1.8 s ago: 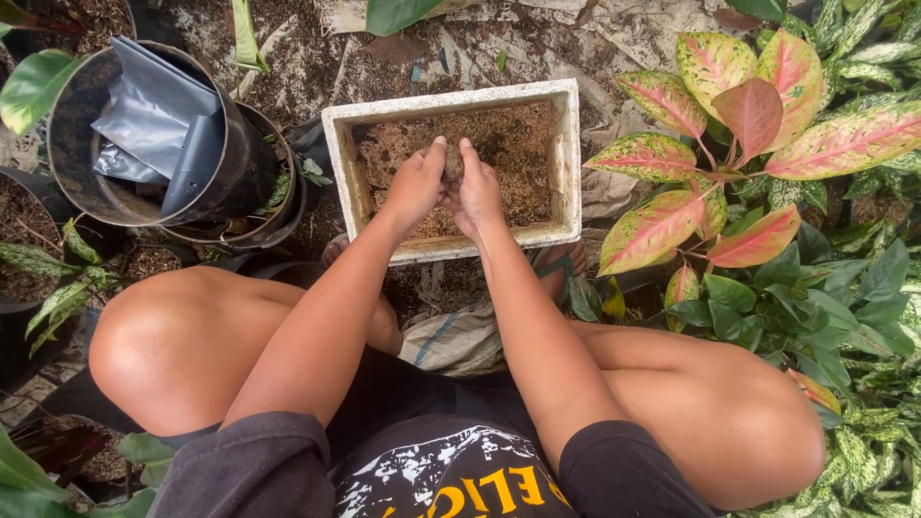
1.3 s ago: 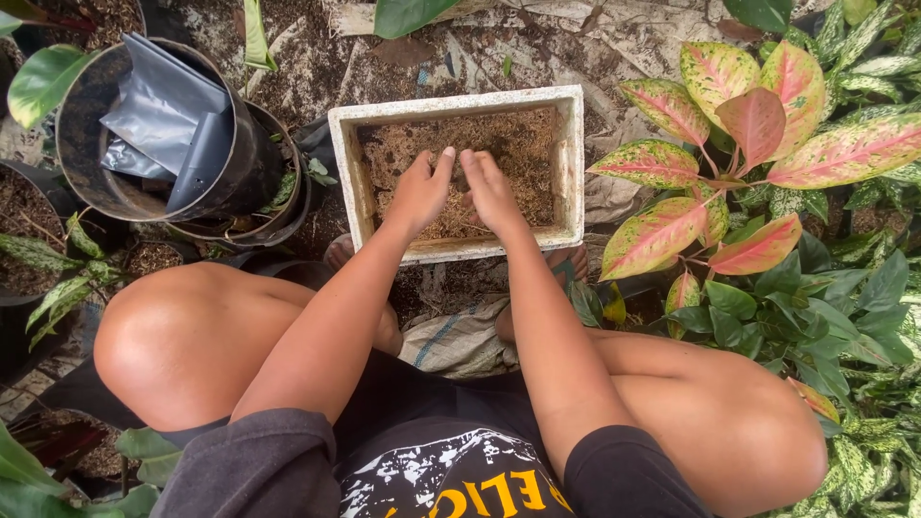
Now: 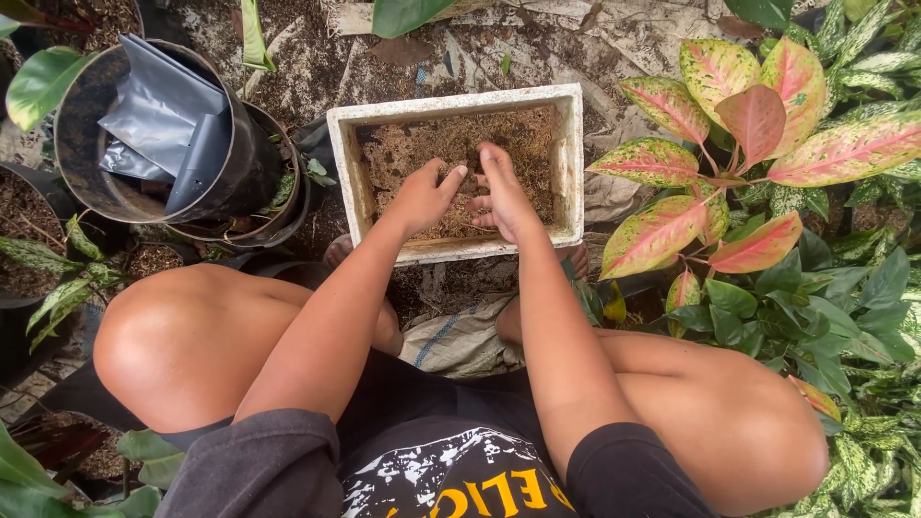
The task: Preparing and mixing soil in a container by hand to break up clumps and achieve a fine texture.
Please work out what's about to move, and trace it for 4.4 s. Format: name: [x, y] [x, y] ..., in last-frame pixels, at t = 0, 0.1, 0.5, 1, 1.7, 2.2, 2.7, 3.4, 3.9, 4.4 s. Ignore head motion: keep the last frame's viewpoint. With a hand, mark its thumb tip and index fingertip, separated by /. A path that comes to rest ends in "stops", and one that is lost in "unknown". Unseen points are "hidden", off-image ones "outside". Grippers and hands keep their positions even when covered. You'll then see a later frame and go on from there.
left hand: [462, 171]/[453, 183] [459, 173]/[454, 183] [447, 142]/[456, 184] [452, 155]/[458, 188] [456, 156]/[439, 191] [459, 175]/[437, 191] [458, 176]/[437, 191] stops
right hand: [478, 151]/[476, 152] [469, 150]/[458, 178] [452, 158]/[459, 205] [461, 161]/[465, 211] [476, 172]/[470, 187] [475, 176]/[471, 178] [470, 172]/[475, 209] [476, 175]/[478, 192] [478, 176]/[485, 209] [486, 174]/[486, 186]

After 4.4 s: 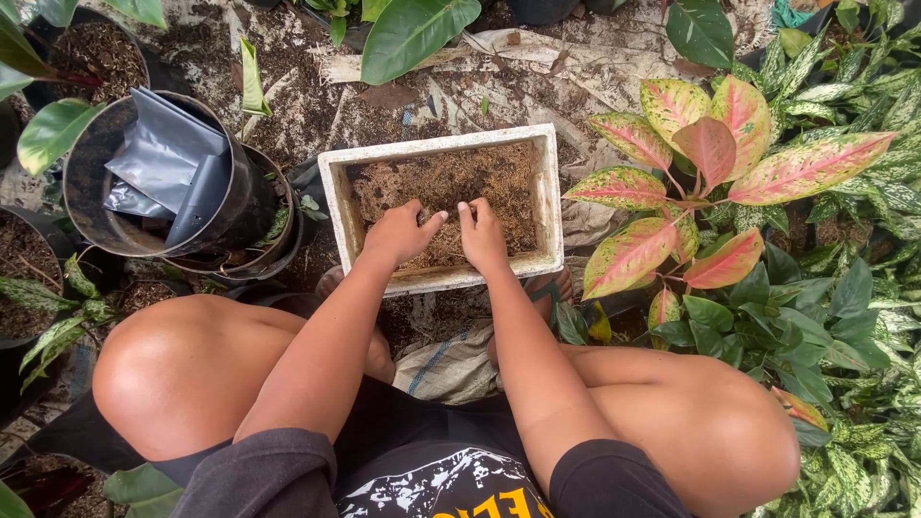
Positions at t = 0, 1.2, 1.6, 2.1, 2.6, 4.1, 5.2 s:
left hand: [439, 215]/[419, 215] [435, 214]/[413, 211] [433, 214]/[412, 211] [439, 207]/[436, 220] [438, 172]/[442, 204] [427, 178]/[438, 218] [439, 209]/[440, 214]
right hand: [462, 206]/[464, 217] [447, 219]/[458, 226] [461, 208]/[464, 219] [447, 197]/[440, 217] [440, 184]/[428, 200] [447, 177]/[446, 212] [455, 202]/[460, 194]

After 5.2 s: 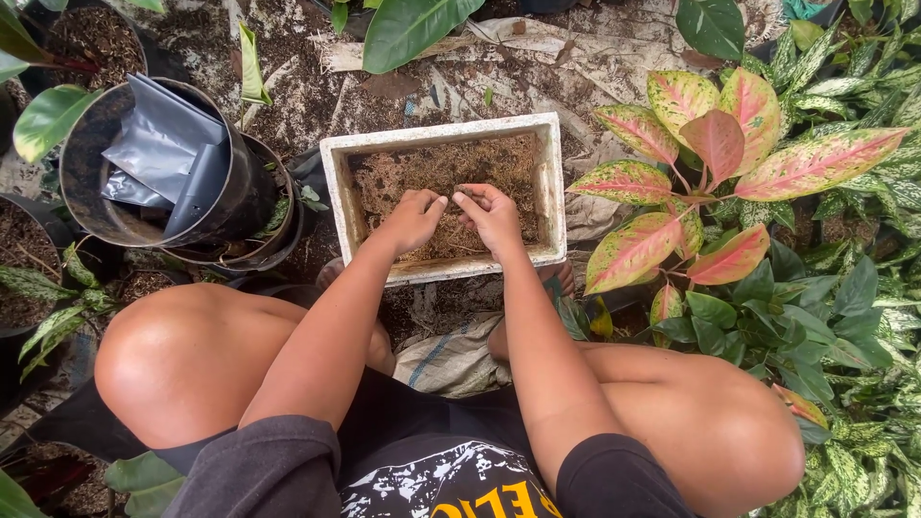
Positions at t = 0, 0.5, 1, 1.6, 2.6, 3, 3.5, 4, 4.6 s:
left hand: [441, 204]/[442, 209] [441, 178]/[438, 203] [434, 169]/[440, 196] [439, 173]/[443, 194] [435, 201]/[429, 208] [442, 211]/[440, 204] [432, 197]/[435, 206] [443, 199]/[442, 210] [408, 218]/[402, 207]
right hand: [457, 197]/[462, 189] [439, 199]/[437, 193] [436, 188]/[433, 205] [451, 183]/[440, 212] [458, 192]/[458, 183] [459, 198]/[447, 204] [437, 203]/[449, 197] [436, 206]/[448, 200] [496, 191]/[483, 186]

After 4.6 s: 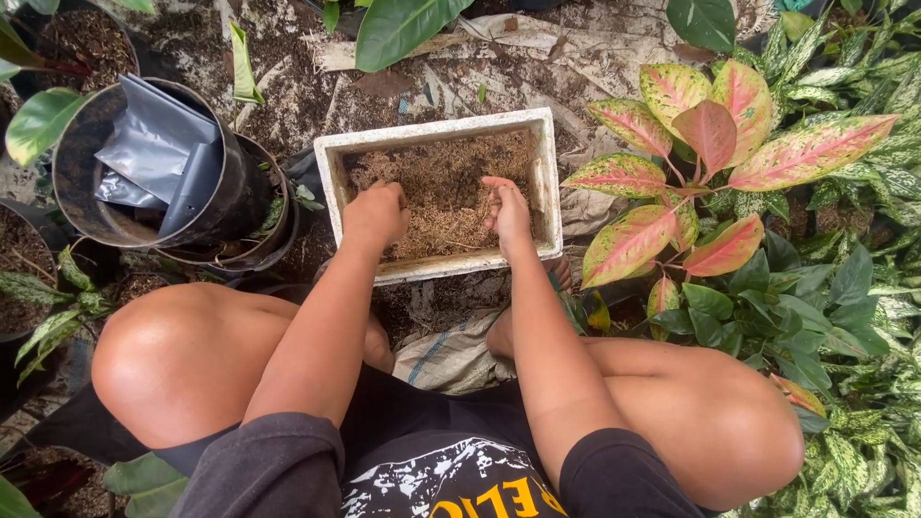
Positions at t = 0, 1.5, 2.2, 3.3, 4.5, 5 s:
brown potting soil mix: [442, 194] [450, 185] [453, 187] [444, 195] [449, 197] [458, 186]
left hand: [408, 214]/[402, 203] [445, 175]/[439, 190] [438, 172]/[432, 180] [431, 205]/[430, 183] [448, 178]/[440, 191] [453, 175]/[449, 196]
right hand: [496, 185]/[483, 181] [452, 163]/[445, 188] [485, 184]/[479, 195] [473, 191]/[487, 196] [458, 186]/[452, 188] [456, 174]/[442, 208]

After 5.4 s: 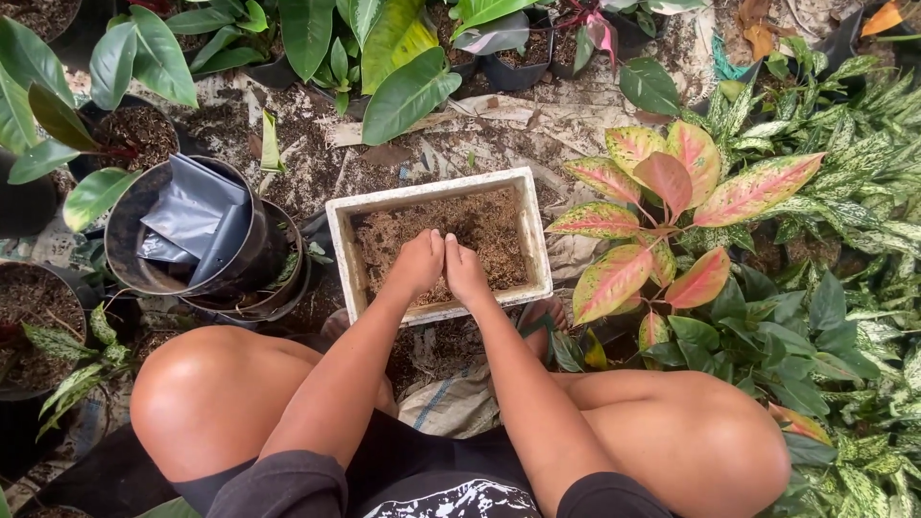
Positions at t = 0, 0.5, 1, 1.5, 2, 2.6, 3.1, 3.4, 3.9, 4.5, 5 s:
left hand: [441, 234]/[438, 253] [432, 231]/[437, 244] [441, 233]/[444, 252] [446, 234]/[449, 249] [447, 239]/[447, 251] [454, 227]/[462, 258] [451, 224]/[458, 252] [447, 223]/[455, 250] [449, 230]/[456, 250] [442, 244]/[443, 264] [444, 234]/[454, 269]
right hand: [450, 235]/[440, 271] [474, 235]/[458, 259] [448, 231]/[441, 260] [454, 229]/[443, 257] [480, 223]/[471, 251] [455, 231]/[447, 258] [453, 224]/[440, 248] [456, 225]/[444, 254] [469, 230]/[458, 257] [442, 260]/[444, 249] [444, 257]/[450, 251]

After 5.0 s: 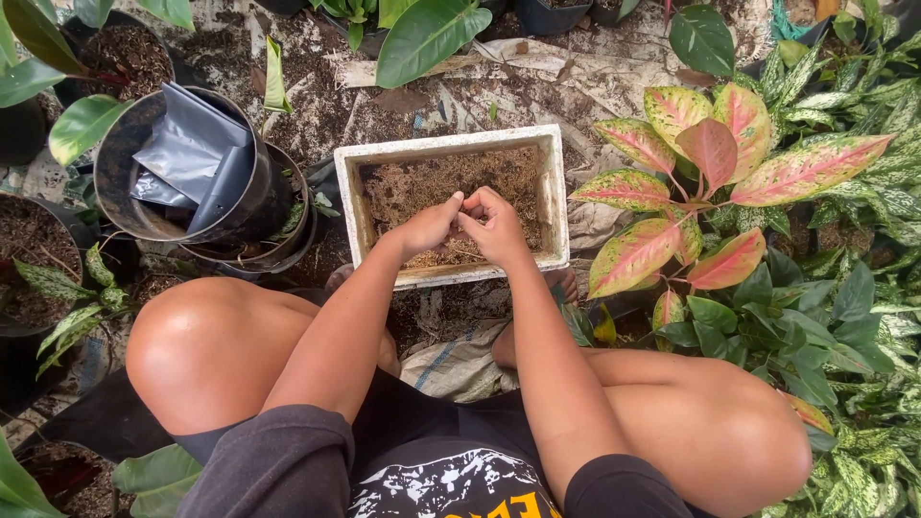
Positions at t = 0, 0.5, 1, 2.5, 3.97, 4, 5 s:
left hand: [460, 192]/[468, 230] [462, 200]/[465, 240] [456, 202]/[450, 231] [467, 188]/[469, 208] [473, 191]/[470, 214] [473, 191]/[469, 213] [466, 194]/[454, 210]
right hand: [458, 216]/[464, 210] [457, 220]/[459, 223] [452, 216]/[448, 219] [470, 187]/[467, 209] [493, 194]/[475, 226] [496, 192]/[477, 224] [485, 198]/[478, 232]

